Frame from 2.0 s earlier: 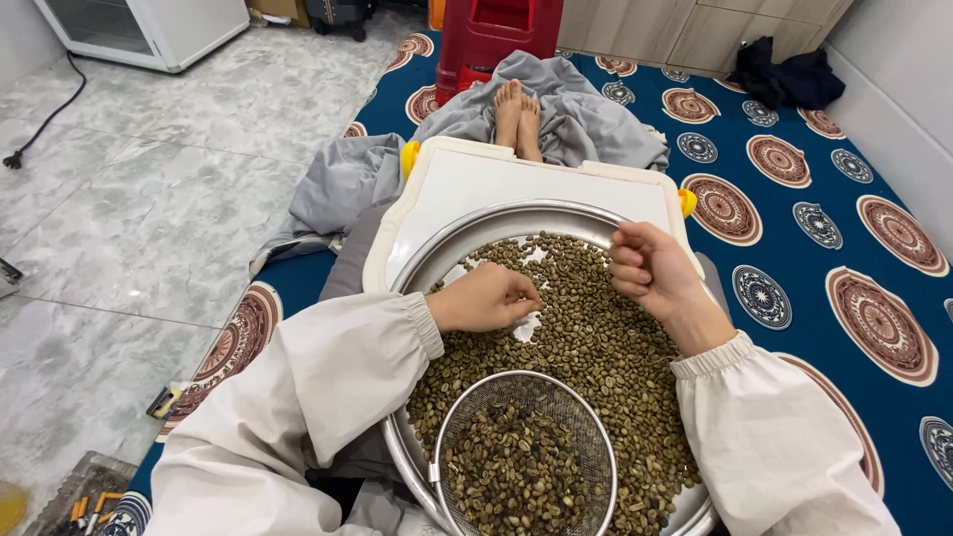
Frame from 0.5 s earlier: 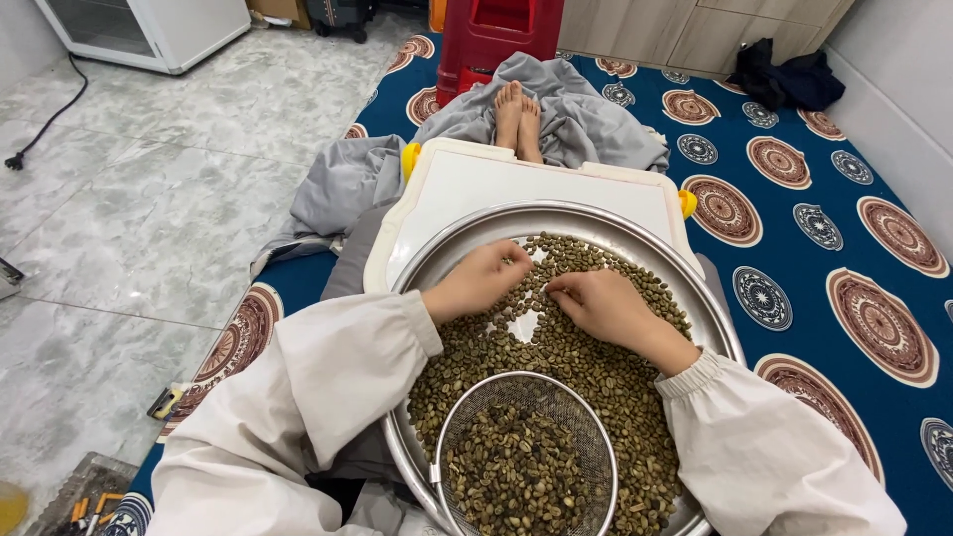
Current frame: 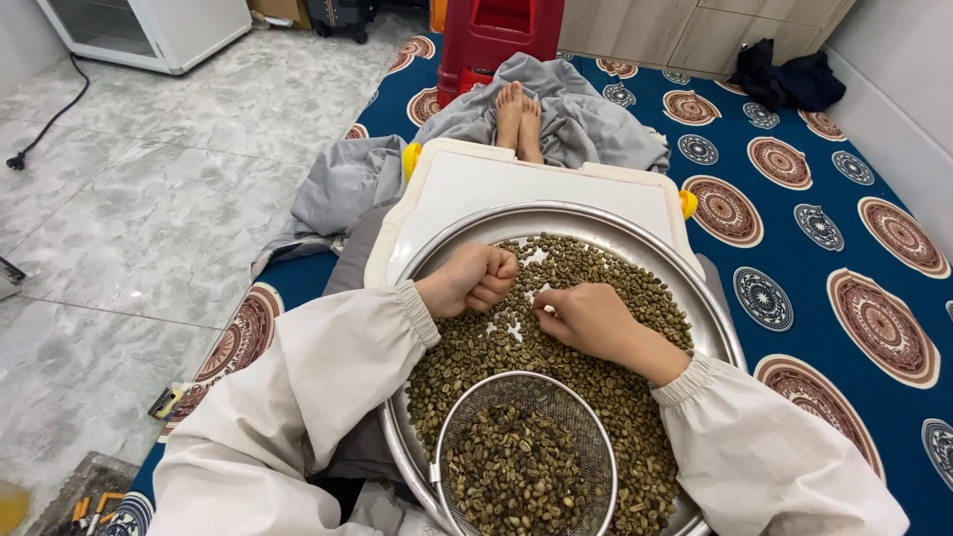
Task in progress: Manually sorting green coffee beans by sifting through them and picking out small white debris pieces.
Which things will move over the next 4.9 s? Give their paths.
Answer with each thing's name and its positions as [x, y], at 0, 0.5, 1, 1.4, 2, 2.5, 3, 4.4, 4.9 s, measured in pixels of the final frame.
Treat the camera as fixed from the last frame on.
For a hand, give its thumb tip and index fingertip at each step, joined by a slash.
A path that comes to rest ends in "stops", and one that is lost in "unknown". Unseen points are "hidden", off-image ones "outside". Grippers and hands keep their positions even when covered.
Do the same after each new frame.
small bunch of green coffee beans: [542, 307] [570, 272] [545, 301] [555, 321] [521, 404] hidden hidden hidden hidden
small bunch of green coffee beans: [506, 270] [521, 264] [494, 261] [491, 254] [511, 281] [545, 440] hidden hidden hidden
left hand: [507, 285]/[502, 288] [506, 246]/[520, 267] [491, 260]/[490, 258] [487, 258]/[486, 256] [499, 291]/[492, 294] [527, 441]/[536, 454] [524, 303]/[551, 304] [500, 268]/[503, 264] [501, 272]/[506, 274]
right hand: [546, 311]/[540, 306] [584, 258]/[573, 270] [550, 305]/[549, 304] [554, 326]/[548, 337] [541, 414]/[514, 408] [594, 332]/[562, 315] [534, 284]/[535, 280] [540, 284]/[542, 278] [545, 283]/[535, 276]

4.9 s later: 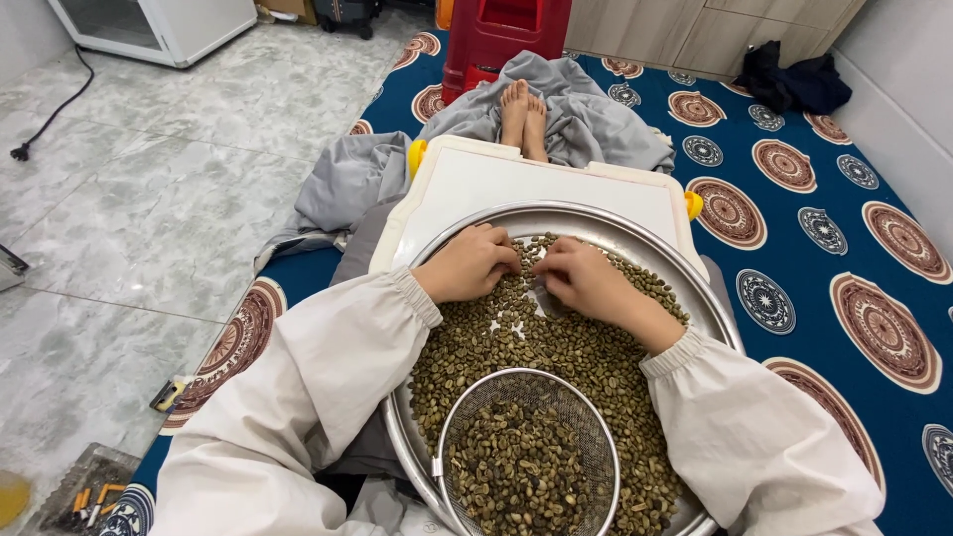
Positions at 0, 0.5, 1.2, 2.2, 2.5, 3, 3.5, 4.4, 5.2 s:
left hand: [504, 271]/[509, 273] [501, 260]/[508, 264] [499, 287]/[494, 285] [497, 285]/[495, 281] [493, 291]/[491, 291] [516, 307]/[514, 312] [503, 264]/[508, 258] [495, 277]/[495, 278] [490, 272]/[496, 268]
right hand: [548, 282]/[538, 274] [541, 279]/[533, 278] [536, 371]/[520, 370] [523, 280]/[514, 278] [535, 278]/[533, 276] [539, 285]/[535, 284] [532, 294]/[527, 289] [526, 367]/[524, 369] [526, 284]/[531, 278]

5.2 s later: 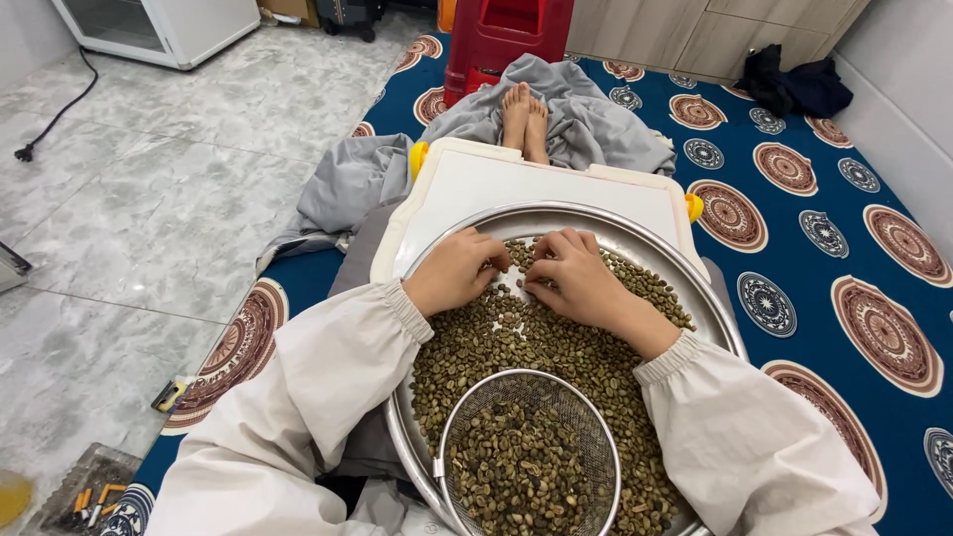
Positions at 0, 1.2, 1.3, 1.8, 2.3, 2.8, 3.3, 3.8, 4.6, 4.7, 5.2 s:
left hand: [492, 273]/[498, 269] [480, 252]/[499, 256] [488, 251]/[500, 254] [519, 251]/[514, 250] [519, 252]/[514, 250] [515, 242]/[512, 238] [525, 289]/[530, 298] [510, 252]/[508, 250] [512, 265]/[506, 260] stops
right hand: [528, 286]/[533, 279] [549, 262]/[547, 260] [548, 265]/[550, 262] [559, 269]/[567, 268] [565, 250]/[559, 246] [583, 371]/[552, 368] [542, 265]/[529, 262] [535, 261]/[532, 260] [533, 265]/[537, 263] stops

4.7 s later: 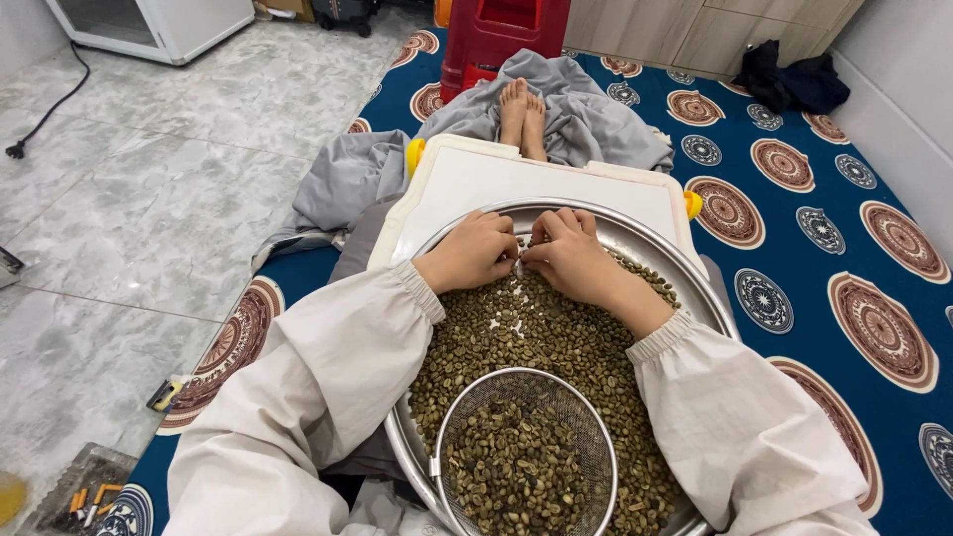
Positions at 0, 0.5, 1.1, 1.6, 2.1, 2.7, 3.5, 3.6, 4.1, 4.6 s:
left hand: [510, 266]/[503, 260] [512, 266]/[503, 261] [517, 264]/[508, 260] [532, 363]/[532, 374] [531, 263]/[538, 266] [521, 260]/[544, 272] [533, 279]/[530, 275] stops
right hand: [529, 264]/[532, 261] [533, 265]/[539, 260] [569, 417]/[560, 421] [571, 267]/[571, 267] [579, 292]/[582, 289] [585, 270]/[577, 274] [559, 273]/[568, 274] [556, 269]/[573, 273] [551, 408]/[542, 405] [551, 351]/[540, 346]

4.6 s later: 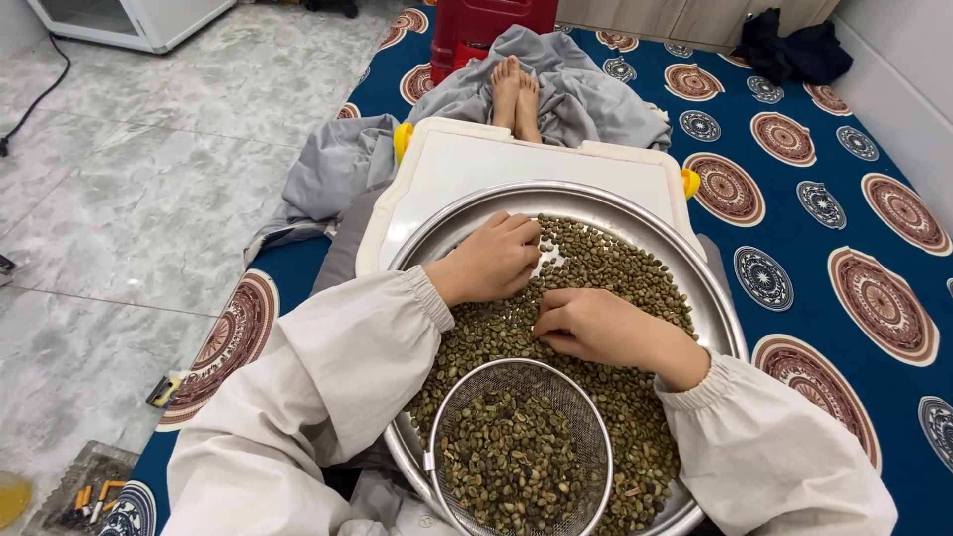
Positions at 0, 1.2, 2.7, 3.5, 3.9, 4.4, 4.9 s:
left hand: [530, 263]/[524, 263] [525, 304]/[523, 306] [514, 294]/[515, 291] [536, 298]/[533, 296] [554, 305]/[550, 301] [539, 252]/[538, 245] [502, 230]/[506, 226]
right hand: [550, 341]/[539, 336] [554, 320]/[548, 314] [546, 312]/[541, 305] [609, 223]/[597, 223] [586, 239]/[571, 243] [569, 279]/[560, 273] [559, 281]/[554, 276]

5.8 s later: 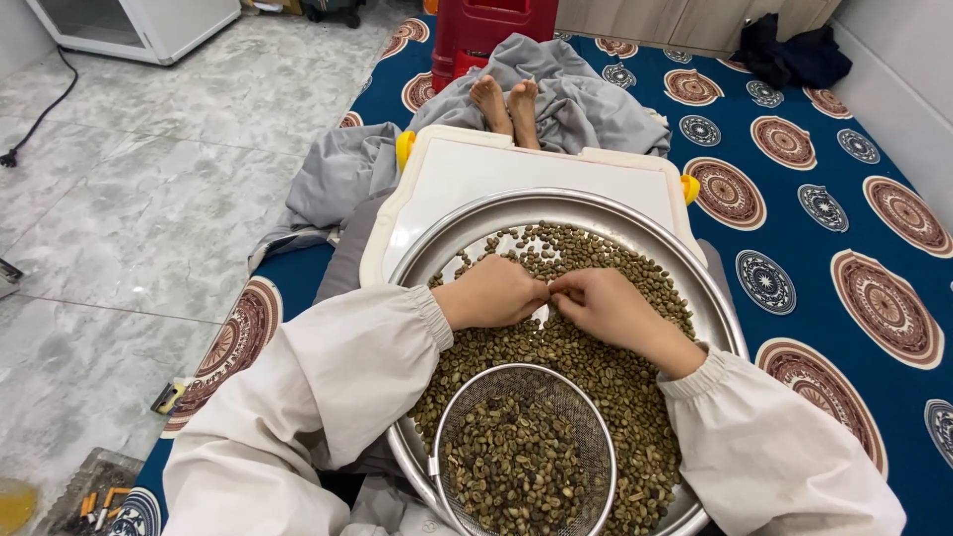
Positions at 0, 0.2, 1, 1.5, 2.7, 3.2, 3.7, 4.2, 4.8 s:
left hand: [536, 299]/[535, 298] [537, 296]/[537, 295] [522, 222]/[528, 229] [506, 235]/[512, 237] [521, 231]/[526, 244] [530, 243]/[528, 255] [541, 259]/[548, 248] [547, 252]/[546, 248] [522, 264]/[520, 277]
right hand: [562, 301]/[550, 292] [560, 300]/[555, 296] [586, 258]/[568, 260] [559, 284]/[554, 277] [572, 243]/[558, 248] [563, 246]/[551, 252] [560, 250]/[549, 258] [551, 246]/[549, 267] [542, 293]/[546, 286]

